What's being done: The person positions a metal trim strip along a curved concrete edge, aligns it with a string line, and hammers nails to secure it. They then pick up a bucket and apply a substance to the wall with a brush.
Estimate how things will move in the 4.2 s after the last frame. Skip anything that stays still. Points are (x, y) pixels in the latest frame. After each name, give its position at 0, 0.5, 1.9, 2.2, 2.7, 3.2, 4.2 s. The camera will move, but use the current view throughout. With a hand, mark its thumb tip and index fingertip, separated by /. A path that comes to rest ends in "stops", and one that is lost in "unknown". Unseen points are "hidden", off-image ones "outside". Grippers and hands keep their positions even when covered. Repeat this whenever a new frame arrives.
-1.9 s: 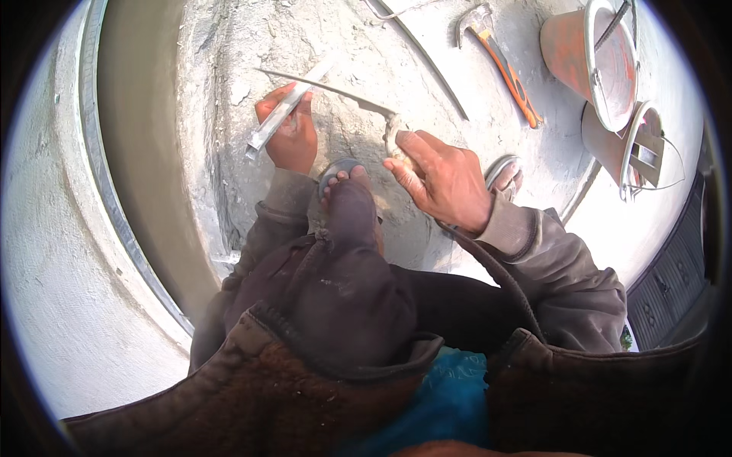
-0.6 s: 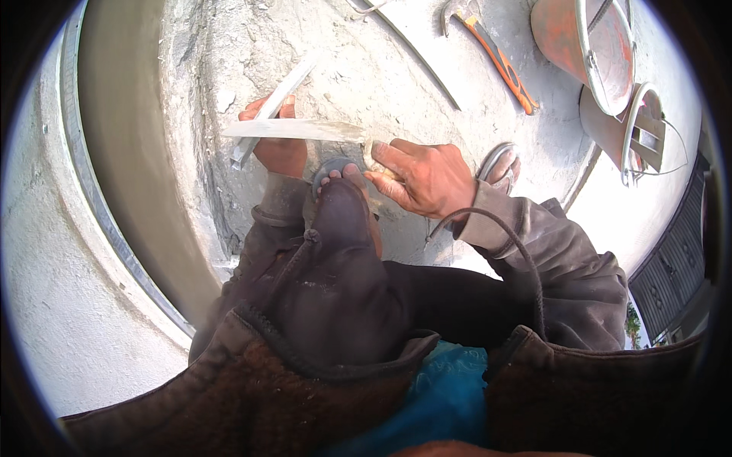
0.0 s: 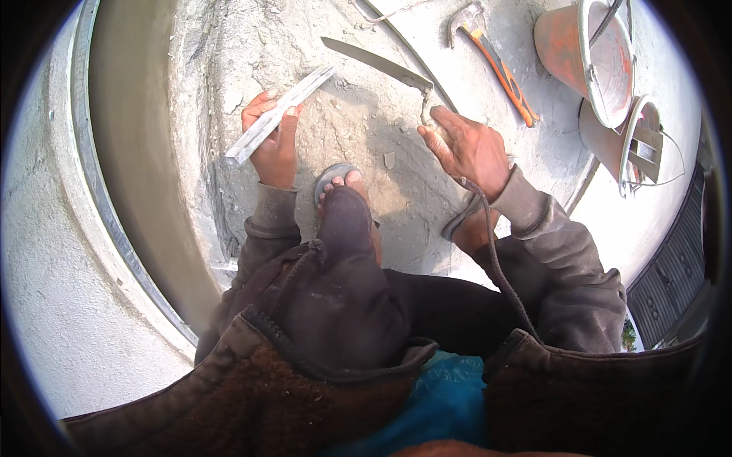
short metal trim strip: (280, 114) (290, 115) outside hidden hidden hidden hidden
pointed steel trowel: (398, 72) (348, 128) (423, 112) stops
orange-handled claw hammer: (495, 63) (495, 63) (667, 138) (660, 226) (588, 132) (583, 122) (600, 127)
orange and white bucket of supplies: (587, 59) (587, 59) (587, 59) (587, 59) (574, 59) (572, 69) (568, 56)
left hand: (289, 112)/(271, 105) (304, 120)/(276, 117) outside unknown
right hand: (424, 137)/(436, 122) (397, 170)/(406, 154) (628, 124)/(632, 121) (631, 200)/(629, 202) (556, 126)/(560, 124) (557, 120)/(563, 120) (577, 122)/(575, 126)

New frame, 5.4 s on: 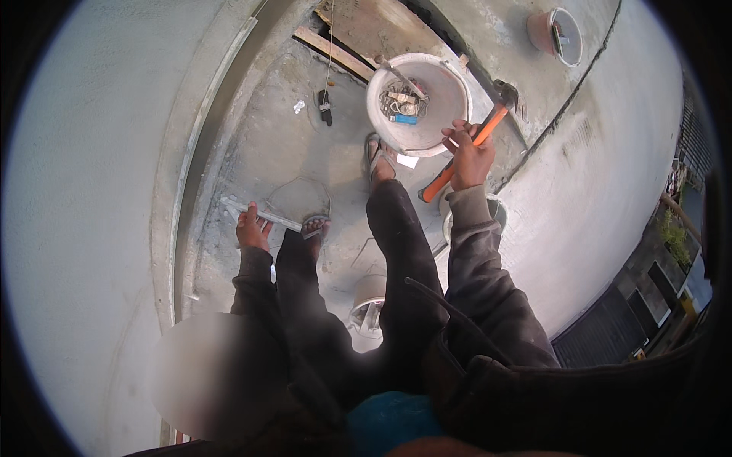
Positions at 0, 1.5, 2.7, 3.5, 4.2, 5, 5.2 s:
short metal trim strip: (277, 219) (264, 130) stops
orange-handled claw hammer: (476, 139) (377, 112) (373, 106) stops
orange and white bucket of supplies: (419, 105) (420, 70) stops
left hand: (251, 205)/(251, 210) (224, 74)/(230, 68) (218, 66)/(222, 65) (218, 65)/(219, 67) (213, 68)/(214, 69) (225, 60)/(233, 55) (226, 58)/(235, 51)
right hand: (460, 130)/(467, 132) (372, 118)/(380, 108) (368, 112)/(375, 101) (467, 84)/(466, 83) (435, 82)/(440, 79) (436, 82)/(437, 80) (439, 72)/(442, 69)

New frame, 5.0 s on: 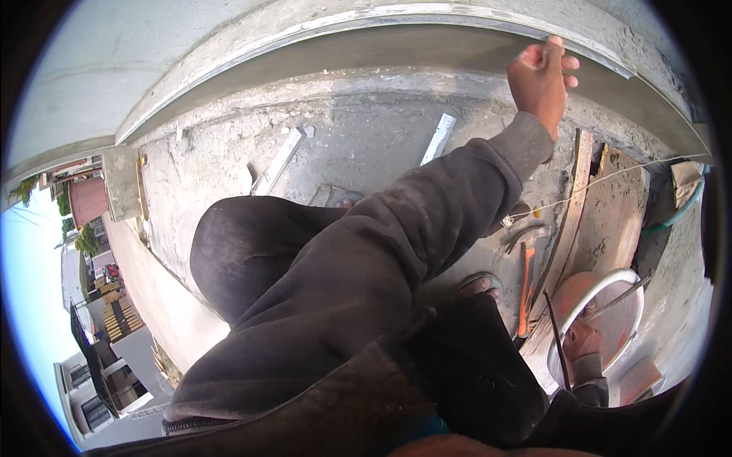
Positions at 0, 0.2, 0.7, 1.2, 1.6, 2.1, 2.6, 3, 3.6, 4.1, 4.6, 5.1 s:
orange-handled claw hammer: (526, 280) (526, 280) (526, 280) (526, 280) (526, 280) (526, 280) (526, 280) (526, 280) (526, 280) (527, 284) (553, 228) (539, 130)
small steel nail: hidden hidden (646, 229) (606, 102) (586, 70) (581, 68) (577, 62) (592, 72) (581, 68) (579, 79) (579, 77) (582, 73)
left hand: (554, 40)/(559, 53) (555, 41)/(564, 55) (549, 39)/(556, 54) (556, 44)/(555, 56) (552, 39)/(566, 73) (555, 42)/(570, 62) (570, 58)/(566, 61) (559, 45)/(563, 50) (575, 59)/(573, 64) (579, 64)/(577, 67) (578, 61)/(580, 66) (578, 61)/(585, 69)
right hand: (569, 331)/(571, 330) (587, 335)/(589, 335) (643, 241)/(651, 208) (620, 103)/(621, 108) (601, 92)/(598, 98) (585, 84)/(585, 92) (579, 78)/(577, 83) (591, 89)/(588, 93) (582, 78)/(584, 84) (513, 292)/(532, 283) (540, 210)/(543, 212) (525, 120)/(546, 125)

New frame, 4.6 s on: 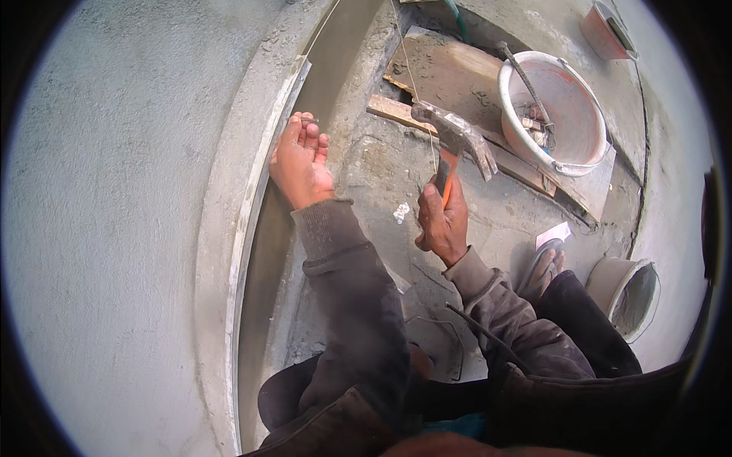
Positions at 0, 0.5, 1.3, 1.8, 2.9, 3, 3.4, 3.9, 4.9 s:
orange-handled claw hammer: (446, 174) (355, 173) (370, 174) (347, 166) (343, 164) (386, 165) (347, 165) (380, 163) (417, 189)
small steel nail: (309, 119) (305, 115) (300, 113) (300, 117) (296, 111) (297, 112) (297, 112) (295, 111) hidden
right hand: (428, 185)/(431, 178) (344, 187)/(352, 160) (339, 183)/(347, 162) (331, 184)/(334, 171) (331, 184)/(332, 175) (348, 174)/(343, 165) (332, 185)/(332, 181) (341, 172)/(336, 179) (384, 141)/(387, 149)

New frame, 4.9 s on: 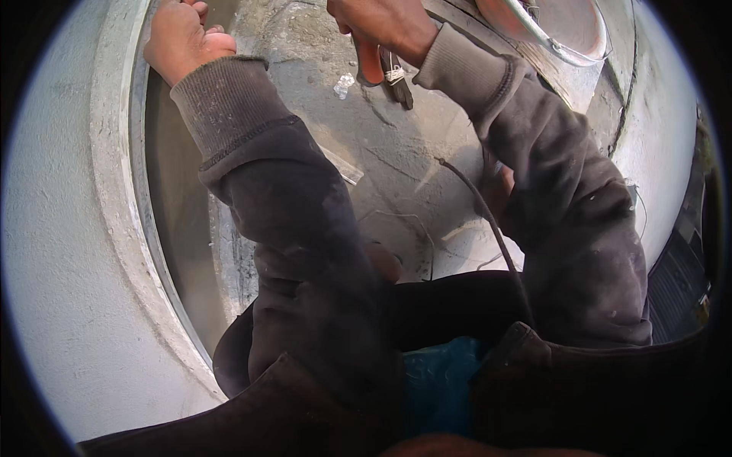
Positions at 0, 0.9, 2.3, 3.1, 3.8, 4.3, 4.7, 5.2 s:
short metal trim strip: (340, 165) (314, 156) (310, 75) (324, 55) hidden hidden hidden hidden
orange-handled claw hammer: (366, 46) (461, 81) stops
long metal trim strip: hidden (288, 275) (270, 285) (264, 262) outside outside stops
left hand: outside (305, 139)/(271, 154) (282, 262)/(263, 280) (230, 192)/(215, 184) outside outside outside outside
right hand: outside (406, 112)/(402, 99) (321, 37)/(326, 35) (331, 26)/(333, 25) unknown

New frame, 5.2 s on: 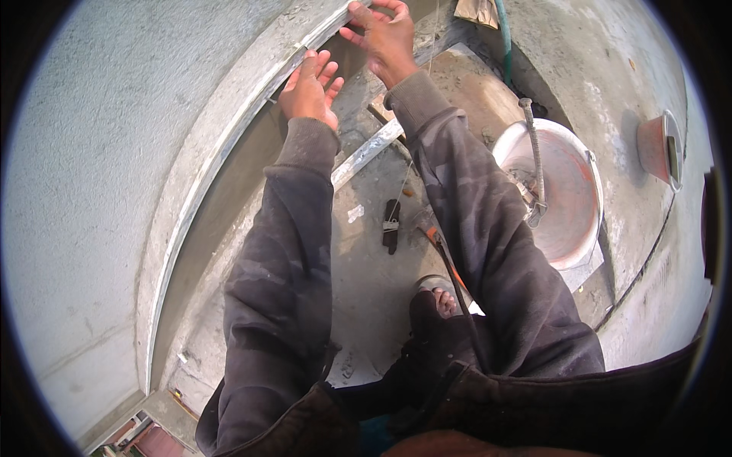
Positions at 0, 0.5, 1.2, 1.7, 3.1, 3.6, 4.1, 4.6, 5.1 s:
short metal trim strip: (345, 15) (340, 19) (336, 22) (353, 8) (348, 5) (334, 2) outside stops
left hand: (311, 54)/(311, 55) (315, 52)/(315, 57) (313, 53)/(316, 57) (309, 54)/(312, 59) (304, 42)/(297, 9) (293, 42)/(285, 23) (293, 49)/(282, 19) (295, 47)/(282, 20) (294, 47)/(287, 23)
right hand: (355, 5)/(372, 1) (360, 5)/(374, 3) (360, 3)/(374, 1) (349, 18)/(371, 6) (337, 21)/(360, 9) (328, 19)/(343, 12) stops

